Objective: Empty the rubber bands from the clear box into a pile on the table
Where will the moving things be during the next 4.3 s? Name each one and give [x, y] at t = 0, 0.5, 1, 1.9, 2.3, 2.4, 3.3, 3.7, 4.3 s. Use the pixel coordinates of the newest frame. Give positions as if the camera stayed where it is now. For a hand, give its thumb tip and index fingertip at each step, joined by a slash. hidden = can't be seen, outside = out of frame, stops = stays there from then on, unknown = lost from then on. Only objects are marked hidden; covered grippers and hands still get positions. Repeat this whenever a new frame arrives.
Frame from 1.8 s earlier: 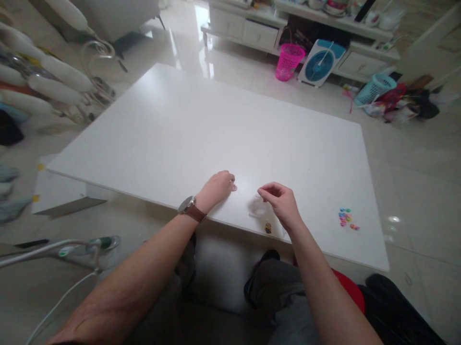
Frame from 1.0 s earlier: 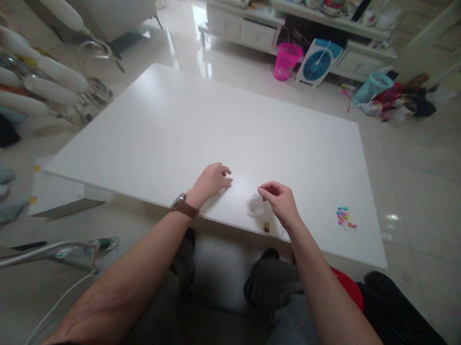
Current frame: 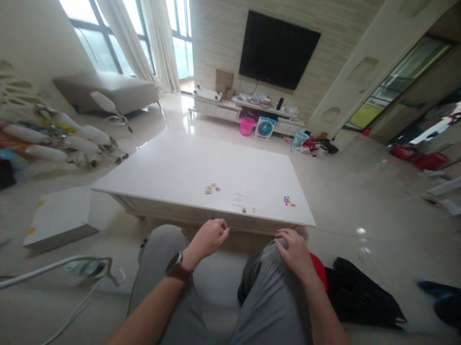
left hand: [225, 226]/[225, 235] [191, 256]/[197, 237] [193, 258]/[201, 239] [192, 245]/[193, 230] [199, 246]/[200, 232] [198, 246]/[199, 232] [194, 246]/[195, 233] [205, 210]/[210, 205] [208, 195]/[217, 188]
right hand: [276, 239]/[274, 238] [290, 281]/[299, 259] [273, 272]/[278, 250] [269, 273]/[274, 252] [267, 262]/[270, 243] [267, 262]/[271, 242] [268, 263]/[273, 244] [243, 254]/[240, 249] [225, 191]/[225, 191]

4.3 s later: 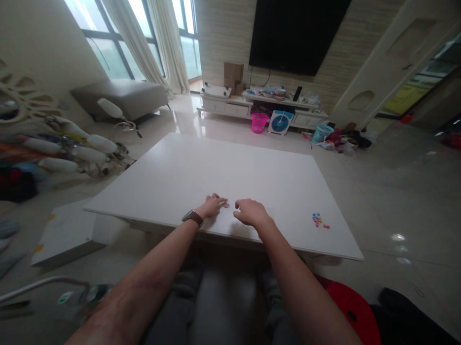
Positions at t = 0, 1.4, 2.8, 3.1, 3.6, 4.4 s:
bunch of colorful rubber bands: [223, 203] [229, 209] stops
left hand: [217, 212]/[227, 203] [226, 210]/[228, 211] [211, 219]/[215, 216] [213, 217]/[217, 215] [222, 217]/[230, 205] [221, 207]/[225, 208]
right hand: [236, 213]/[236, 210] [241, 220]/[241, 215] stops

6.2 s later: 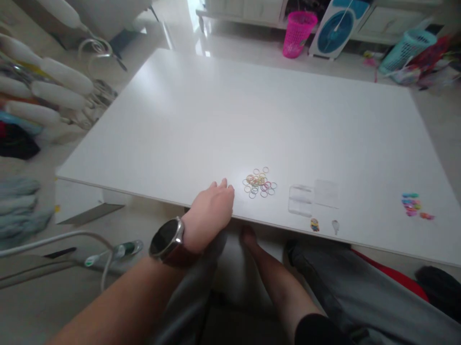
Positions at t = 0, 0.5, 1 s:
left hand: [224, 203]/[229, 199] [227, 206]/[231, 191] [234, 201]/[231, 196]

